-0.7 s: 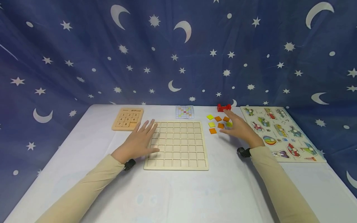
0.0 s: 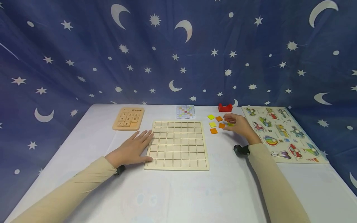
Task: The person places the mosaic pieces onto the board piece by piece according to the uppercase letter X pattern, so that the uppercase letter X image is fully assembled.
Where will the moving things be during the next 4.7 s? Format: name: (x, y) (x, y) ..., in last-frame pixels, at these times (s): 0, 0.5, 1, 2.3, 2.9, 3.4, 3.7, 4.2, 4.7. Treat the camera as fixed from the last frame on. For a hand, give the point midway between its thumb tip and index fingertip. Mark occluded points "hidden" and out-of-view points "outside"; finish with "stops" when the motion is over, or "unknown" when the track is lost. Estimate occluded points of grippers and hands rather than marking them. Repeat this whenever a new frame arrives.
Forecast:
orange square mosaic tile: (221, 126) (222, 125) (221, 126) (223, 132) (223, 132) (223, 132) (223, 132) (220, 127) (203, 120)
right hand: (223, 123) (222, 124) (221, 126) (223, 132) (224, 133) (224, 133) (224, 133) (221, 128) (204, 121)

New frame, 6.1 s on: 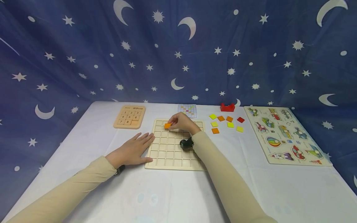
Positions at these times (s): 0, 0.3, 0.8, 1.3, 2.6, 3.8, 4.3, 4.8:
right hand: (168, 127) (167, 128) (166, 129) (167, 129) (188, 121) (216, 129) (215, 131) (215, 133)

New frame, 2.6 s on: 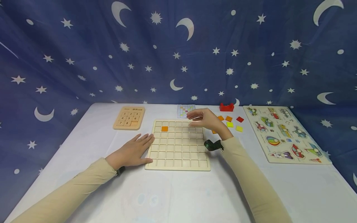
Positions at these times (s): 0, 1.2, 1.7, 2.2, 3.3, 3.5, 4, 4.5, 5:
orange square mosaic tile: (214, 132) (214, 131) (214, 133) (215, 133) (215, 133) (215, 133) (215, 131) (199, 125) (181, 128)
right hand: (187, 121) (215, 129) (215, 131) (215, 133) (216, 134) (216, 134) (216, 132) (200, 127) (182, 130)

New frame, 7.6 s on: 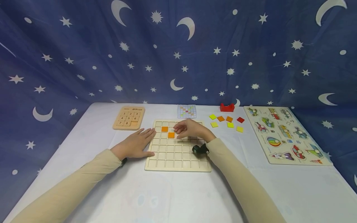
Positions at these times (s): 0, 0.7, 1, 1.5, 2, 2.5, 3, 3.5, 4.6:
red square mosaic tile: (240, 120) (240, 120) (240, 120) (238, 120) (237, 119) (236, 121) (235, 122) (233, 122) (228, 122)
right hand: (175, 134) (203, 123) (219, 116) (231, 113) (233, 116) (234, 116) (235, 119) (234, 122) (228, 123)

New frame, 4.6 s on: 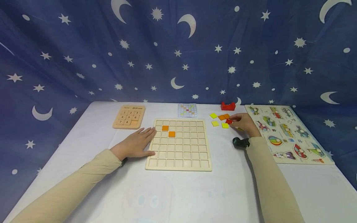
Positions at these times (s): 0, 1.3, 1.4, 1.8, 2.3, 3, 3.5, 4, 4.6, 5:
red square mosaic tile: (229, 121) (230, 120) (229, 119) (222, 119) (209, 122) (187, 132) (181, 136) (179, 140) stops
right hand: (229, 122) (230, 121) (229, 120) (223, 120) (210, 123) (187, 133) (180, 138) stops

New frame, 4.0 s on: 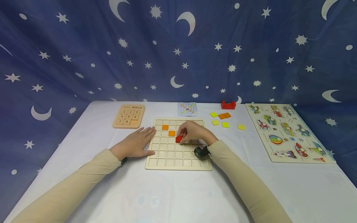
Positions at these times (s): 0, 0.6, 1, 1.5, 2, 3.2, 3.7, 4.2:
yellow square mosaic tile: (242, 127) (242, 127) (242, 127) (242, 127) hidden (241, 128) (236, 129) (234, 130)
right hand: (179, 141) (180, 142) (181, 140) (190, 133) (211, 123) (236, 122) (232, 124) (232, 124)

